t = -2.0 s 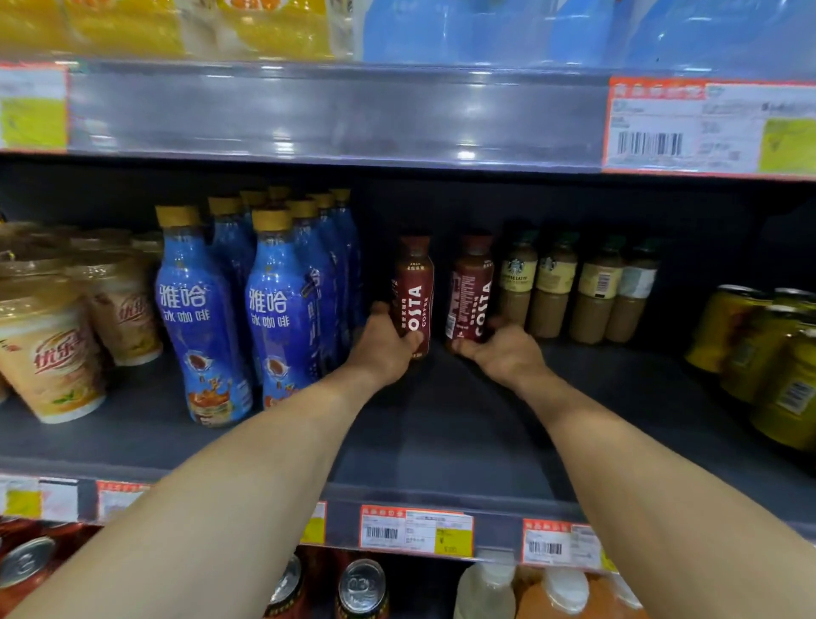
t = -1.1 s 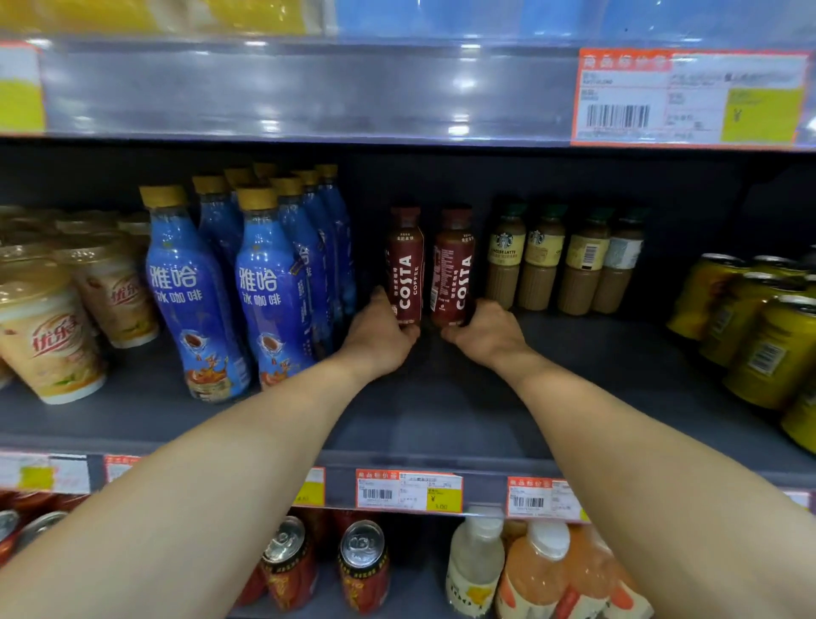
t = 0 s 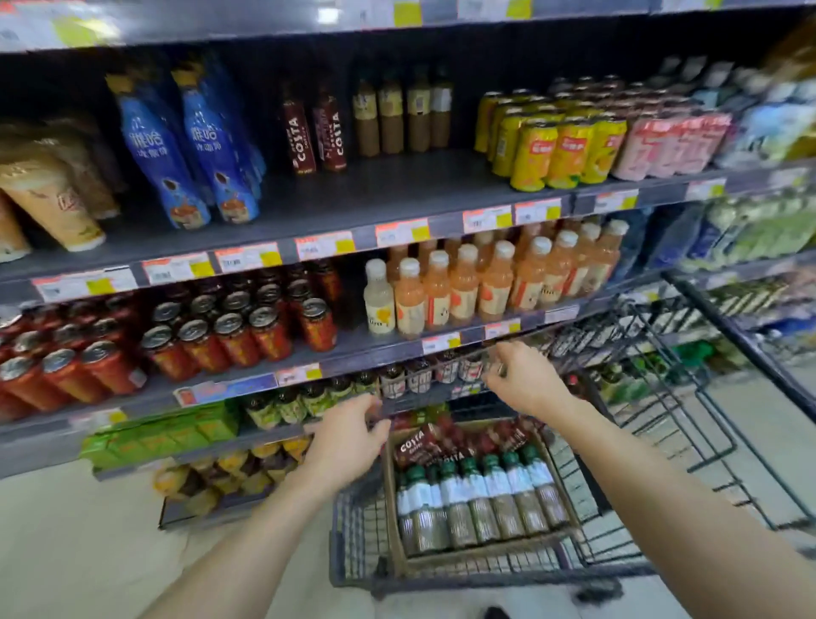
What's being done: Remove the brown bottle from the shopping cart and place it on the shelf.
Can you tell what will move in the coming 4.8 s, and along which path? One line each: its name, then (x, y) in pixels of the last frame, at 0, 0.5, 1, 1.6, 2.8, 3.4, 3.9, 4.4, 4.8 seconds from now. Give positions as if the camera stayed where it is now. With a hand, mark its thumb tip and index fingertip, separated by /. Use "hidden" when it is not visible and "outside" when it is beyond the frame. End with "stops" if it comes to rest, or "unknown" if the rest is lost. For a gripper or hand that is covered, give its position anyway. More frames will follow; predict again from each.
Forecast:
brown Costa coffee bottle: (414, 444) (414, 444) (429, 437) (427, 424) (279, 213) (285, 168) stops
brown Costa coffee bottle: (510, 431) (510, 431) (521, 430) (537, 415) (391, 205) (348, 160) (345, 160) (335, 141) (334, 141)
left hand: (387, 415)/(379, 397) (448, 481)/(441, 469) (449, 435)/(429, 415) (446, 413)/(422, 407) (281, 167)/(253, 146) (288, 125)/(268, 114) (289, 123)/(264, 110) (294, 126)/(264, 117) (306, 197)/(280, 183)
right hand: (484, 370)/(488, 352) (549, 466)/(552, 457) (521, 420)/(532, 420) (535, 412)/(545, 399) (375, 170)/(390, 156) (330, 123)/(342, 118) (332, 178)/(345, 170) (323, 158)/(340, 154) (342, 186)/(357, 176)

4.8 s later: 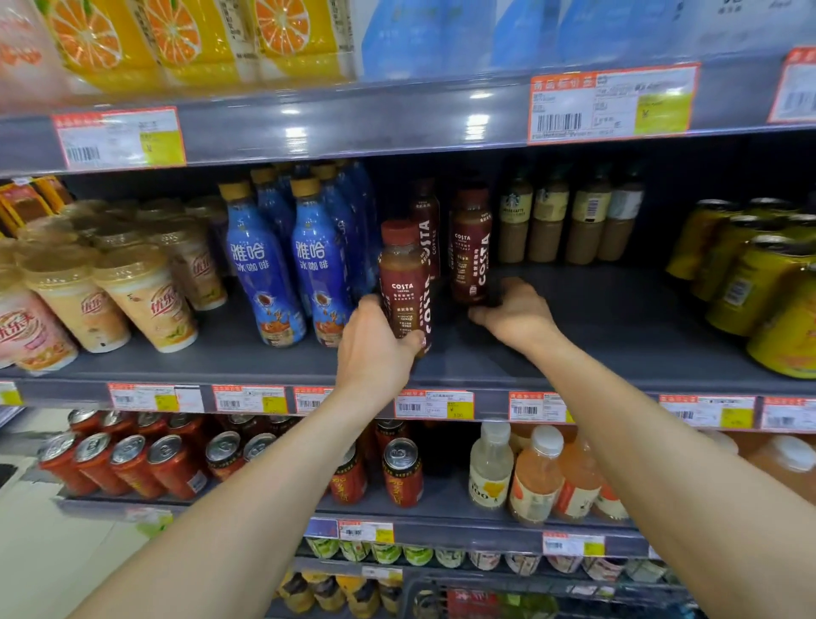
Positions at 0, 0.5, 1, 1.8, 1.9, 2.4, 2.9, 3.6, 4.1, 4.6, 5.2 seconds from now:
brown Costa coffee bottle: (405, 286) (413, 251) (414, 248) (421, 235) stops
brown Costa coffee bottle: outside outside outside outside outside outside outside outside outside (383, 551) (397, 300)
brown Costa coffee bottle: outside outside outside outside outside outside outside outside outside (561, 560) (507, 309)
left hand: (419, 331)/(390, 309) (423, 282)/(401, 266) (420, 286)/(400, 263) outside/(448, 581) outside outside outside outside outside (397, 565)/(367, 500) (408, 255)/(380, 231)
right hand: (469, 311)/(491, 296) (472, 334)/(484, 324) (473, 335)/(484, 326) (550, 577)/(556, 545) outside outside outside outside outside outside/(608, 586) (499, 268)/(522, 249)

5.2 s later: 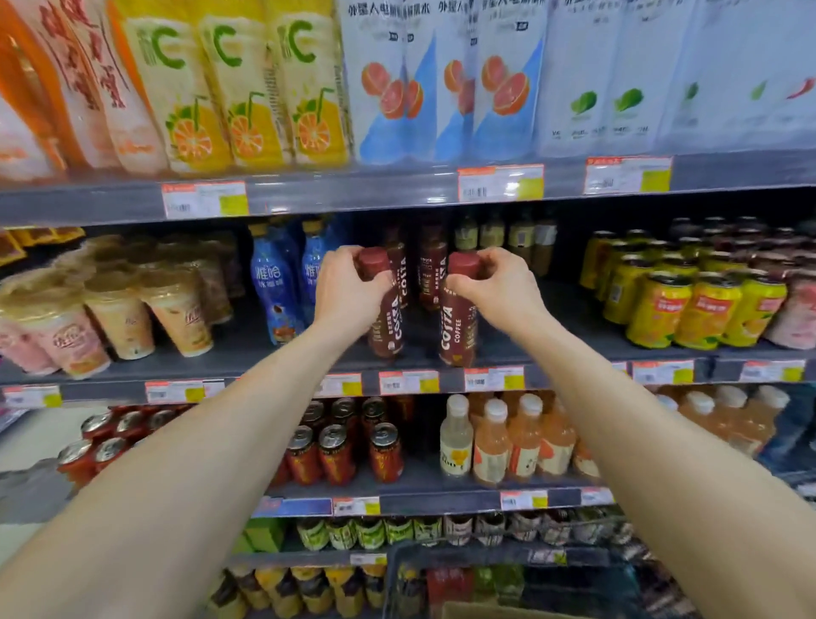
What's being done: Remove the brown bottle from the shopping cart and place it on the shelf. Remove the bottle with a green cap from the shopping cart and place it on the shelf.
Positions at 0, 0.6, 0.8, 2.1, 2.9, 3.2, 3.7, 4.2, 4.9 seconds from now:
brown Costa coffee bottle: (381, 304) (387, 297) (384, 294) (388, 287) stops
brown Costa coffee bottle: (459, 309) (440, 291) (439, 290) (433, 271) stops
left hand: (389, 271)/(369, 256) (395, 269)/(372, 253) (403, 321)/(379, 302) (394, 323)/(377, 306) (393, 320)/(377, 301) (393, 319)/(379, 299) (399, 326)/(370, 303) (411, 459)/(405, 436) outside
right hand: (448, 277)/(463, 265) (425, 257)/(438, 257) (426, 319)/(445, 303) (420, 305)/(437, 298) (425, 307)/(444, 304) (424, 303)/(442, 301) (434, 321)/(447, 309) (515, 427)/(517, 417) outside

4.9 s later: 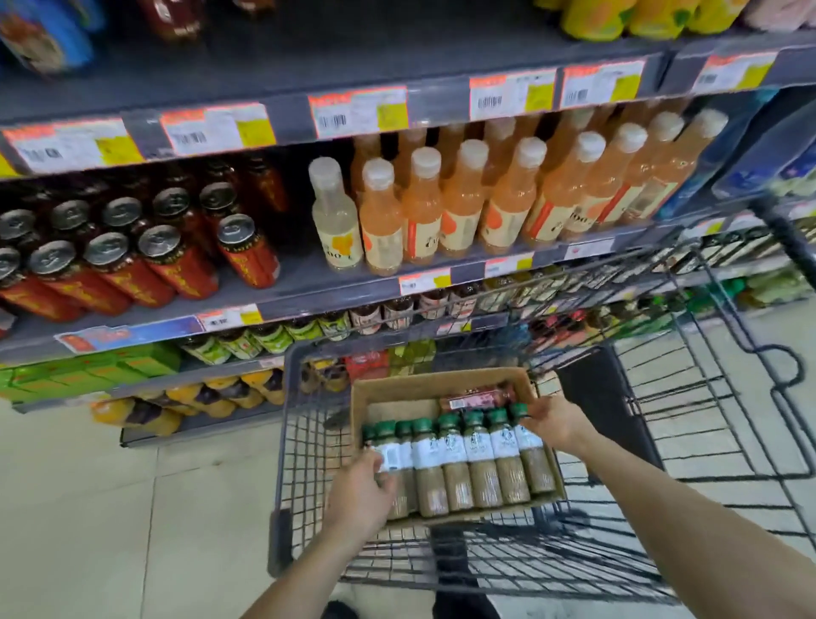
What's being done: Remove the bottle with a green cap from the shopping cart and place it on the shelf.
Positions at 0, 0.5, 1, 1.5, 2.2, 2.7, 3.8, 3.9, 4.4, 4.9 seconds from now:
brown Costa coffee bottle: (477, 400) (477, 400) (472, 400) (467, 390) (451, 342) (296, 178) outside outside stops
green-capped Starbucks bottle: (391, 468) (391, 468) (429, 470) (426, 457) (336, 397) (186, 377) outside outside outside outside
left hand: (391, 474)/(388, 458) (429, 438)/(413, 409) (447, 448)/(422, 414) (442, 455)/(421, 430) (366, 373)/(329, 332) (252, 331)/(216, 256) outside outside outside outside
right hand: (526, 423)/(532, 428) (515, 398)/(508, 399) (507, 392)/(509, 391) (475, 391)/(483, 373) (456, 302)/(472, 268) (277, 65)/outside outside outside outside outside

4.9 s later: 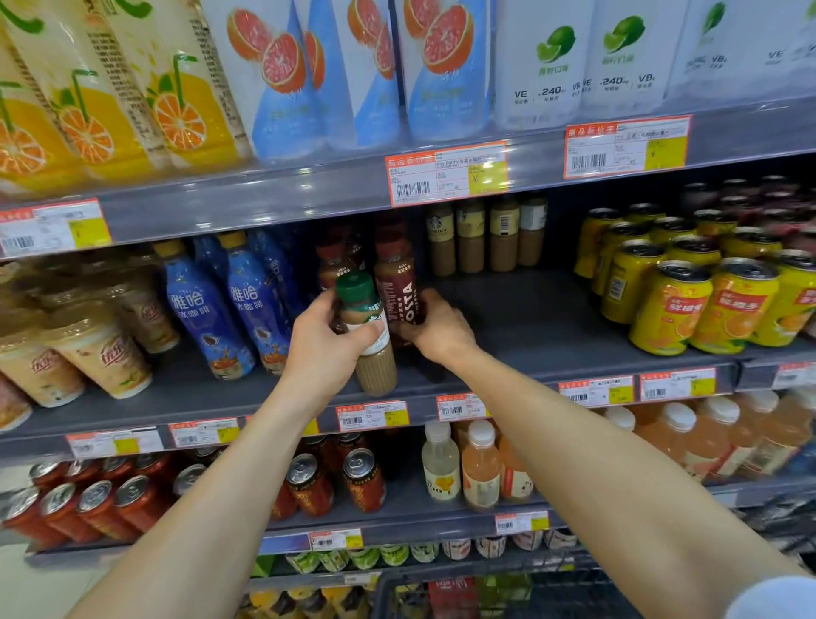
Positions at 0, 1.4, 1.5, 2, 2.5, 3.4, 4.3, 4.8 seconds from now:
green-capped Starbucks bottle: (367, 333) (493, 297) (510, 282) (539, 243) (538, 233) stops
left hand: (381, 324)/(370, 294) (451, 378)/(424, 352) (453, 383)/(426, 362) (452, 388)/(423, 368) (451, 387)/(423, 369) (452, 488)/(445, 447) outside outside
right hand: (392, 323)/(414, 303) (479, 333)/(494, 306) (496, 316)/(511, 292) (528, 268)/(545, 258) (526, 258)/(546, 250) (556, 367)/(574, 327) outside outside

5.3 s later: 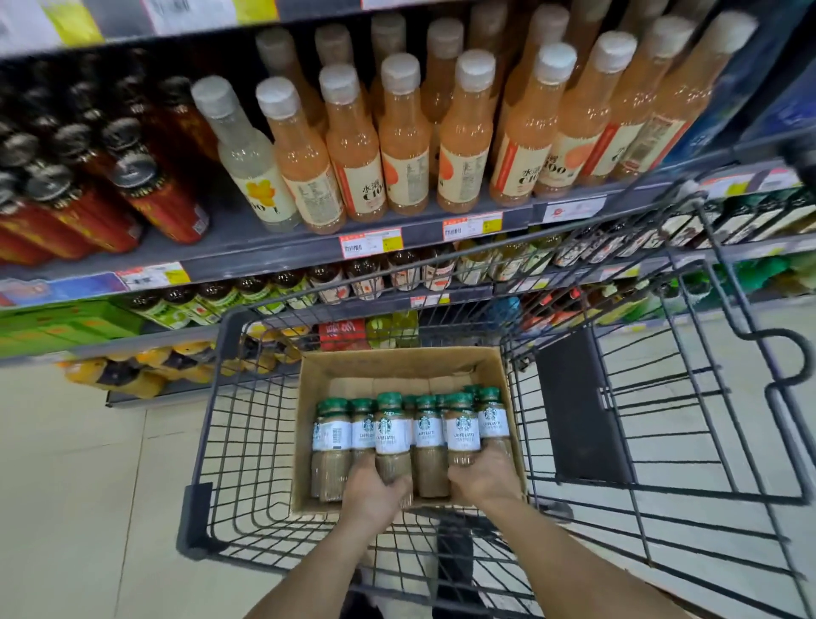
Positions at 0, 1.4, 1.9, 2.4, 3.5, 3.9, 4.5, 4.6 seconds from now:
green-capped Starbucks bottle: (393, 443) outside outside outside outside outside outside outside
green-capped Starbucks bottle: (462, 442) outside outside outside outside outside stops
left hand: (408, 473)/(374, 450) outside outside outside outside outside outside outside
right hand: (452, 470)/(479, 465) outside outside outside outside outside outside outside

